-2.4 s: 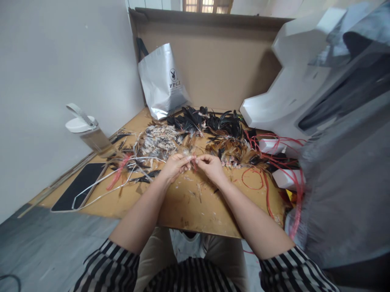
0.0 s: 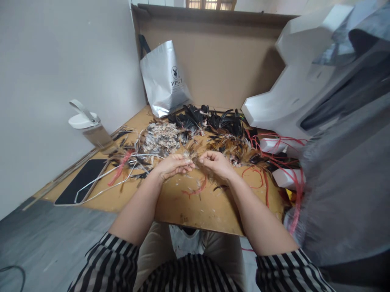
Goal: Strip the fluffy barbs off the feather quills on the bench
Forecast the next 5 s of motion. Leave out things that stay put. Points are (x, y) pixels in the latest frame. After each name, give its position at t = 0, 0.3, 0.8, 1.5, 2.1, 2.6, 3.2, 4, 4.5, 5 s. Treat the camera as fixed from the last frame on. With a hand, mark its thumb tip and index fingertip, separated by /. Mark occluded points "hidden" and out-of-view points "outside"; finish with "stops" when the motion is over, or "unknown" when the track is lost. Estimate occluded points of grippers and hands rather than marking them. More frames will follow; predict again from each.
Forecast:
small bunch of brown feathers: (190, 157) (190, 156) (192, 159) (198, 165) (195, 153) (192, 159) (200, 157) (191, 158) (195, 153) (196, 152)
left hand: (191, 162)/(193, 164) (190, 160)/(191, 162) (194, 165)/(192, 169) (200, 170)/(198, 173) (194, 158)/(192, 155) (193, 163)/(194, 164) (195, 159)/(196, 160) (192, 164)/(193, 167) (194, 157)/(195, 159) (197, 159)/(196, 160)
right hand: (200, 160)/(201, 162) (201, 163)/(200, 163) (200, 159)/(197, 162) (200, 162)/(199, 164) (198, 159)/(196, 161) (195, 164)/(195, 166) (199, 156)/(200, 159) (195, 162)/(194, 165) (196, 157)/(198, 158) (195, 154)/(200, 159)

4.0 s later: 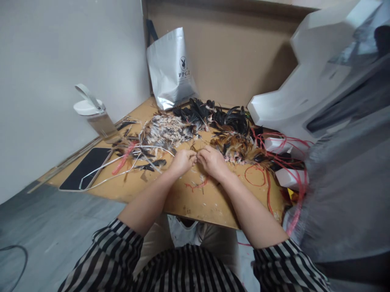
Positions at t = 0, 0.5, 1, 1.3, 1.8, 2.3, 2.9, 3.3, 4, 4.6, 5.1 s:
left hand: (197, 159)/(198, 161) (200, 152)/(201, 154) (202, 154)/(201, 155) (200, 157)/(199, 158) (200, 151)/(200, 154) (201, 155)/(200, 158) (202, 159)/(200, 158) (200, 155)/(198, 155) (202, 161)/(199, 161) stops
right hand: (200, 156)/(199, 160) (203, 151)/(204, 153) (201, 149)/(205, 154) (202, 150)/(206, 154) (202, 152)/(210, 157) (200, 155)/(202, 157) (201, 153)/(202, 145) (205, 155)/(203, 152) (203, 159)/(199, 160) (203, 155)/(202, 157) (202, 155)/(202, 158)

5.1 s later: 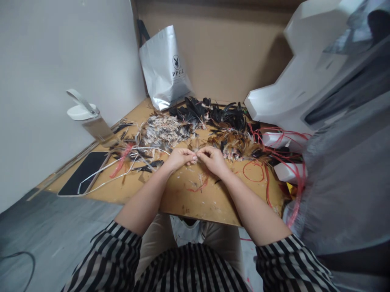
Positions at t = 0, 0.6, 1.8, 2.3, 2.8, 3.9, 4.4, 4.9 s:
small bunch of brown feathers: (196, 148) (195, 148) (196, 149) (195, 149) (196, 151) (194, 156) stops

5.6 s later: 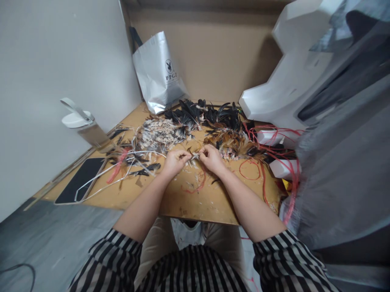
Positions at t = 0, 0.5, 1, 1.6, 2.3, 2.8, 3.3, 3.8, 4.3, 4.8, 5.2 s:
small bunch of brown feathers: (194, 156) (195, 154) (186, 152) (190, 150) (191, 148) (193, 149) (194, 148) (203, 147) (235, 150) hidden hidden
left hand: (190, 157)/(191, 157) (191, 156)/(190, 157) (191, 155)/(193, 158) (188, 156)/(187, 159) (190, 156)/(189, 159) (195, 157)/(194, 158) (196, 158)/(195, 161) (197, 158)/(195, 153) (189, 150)/(187, 147) (185, 148)/(183, 145) (181, 147)/(179, 144)
right hand: (202, 154)/(201, 155) (203, 152)/(202, 153) (197, 154)/(194, 154) (191, 155)/(192, 155) (191, 152)/(195, 154) (194, 152)/(196, 155) (193, 152)/(199, 157) (204, 148)/(210, 153) (230, 150)/(235, 155) (241, 135)/(241, 136) (225, 144)/(227, 144)

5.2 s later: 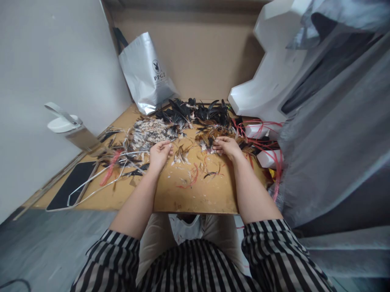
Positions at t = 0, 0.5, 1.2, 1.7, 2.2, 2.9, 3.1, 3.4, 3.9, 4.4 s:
small tuft of brown feathers: (180, 155) (180, 155) (180, 155) (180, 155) (180, 155) (180, 155) (180, 156) (183, 146) (184, 144) (181, 145)
left hand: (173, 146)/(171, 142) (171, 146)/(170, 143) (174, 146)/(173, 146) (174, 147)/(174, 146) (173, 151)/(174, 151) (171, 160)/(171, 158) (174, 156)/(175, 156) (178, 144)/(179, 143) (182, 150)/(183, 150) (182, 151)/(182, 153)
right hand: (215, 140)/(217, 139) (220, 137)/(221, 135) (187, 156)/(185, 157) (188, 160)/(187, 163) (188, 160)/(188, 164) (190, 157)/(190, 160) (186, 162)/(187, 161) (187, 148)/(189, 151) (184, 145)/(186, 148) (182, 148)/(184, 151)

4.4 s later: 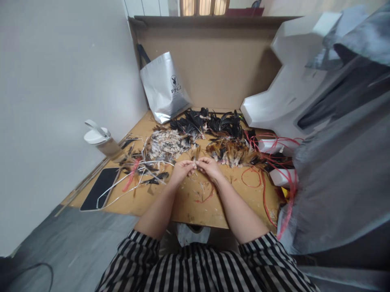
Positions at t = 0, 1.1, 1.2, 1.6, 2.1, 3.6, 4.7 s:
left hand: (196, 165)/(196, 165) (197, 166)/(196, 165) (197, 166)/(196, 166) (197, 165)/(196, 165) (196, 165)/(195, 165) (197, 166)/(198, 167) (187, 158)/(188, 159)

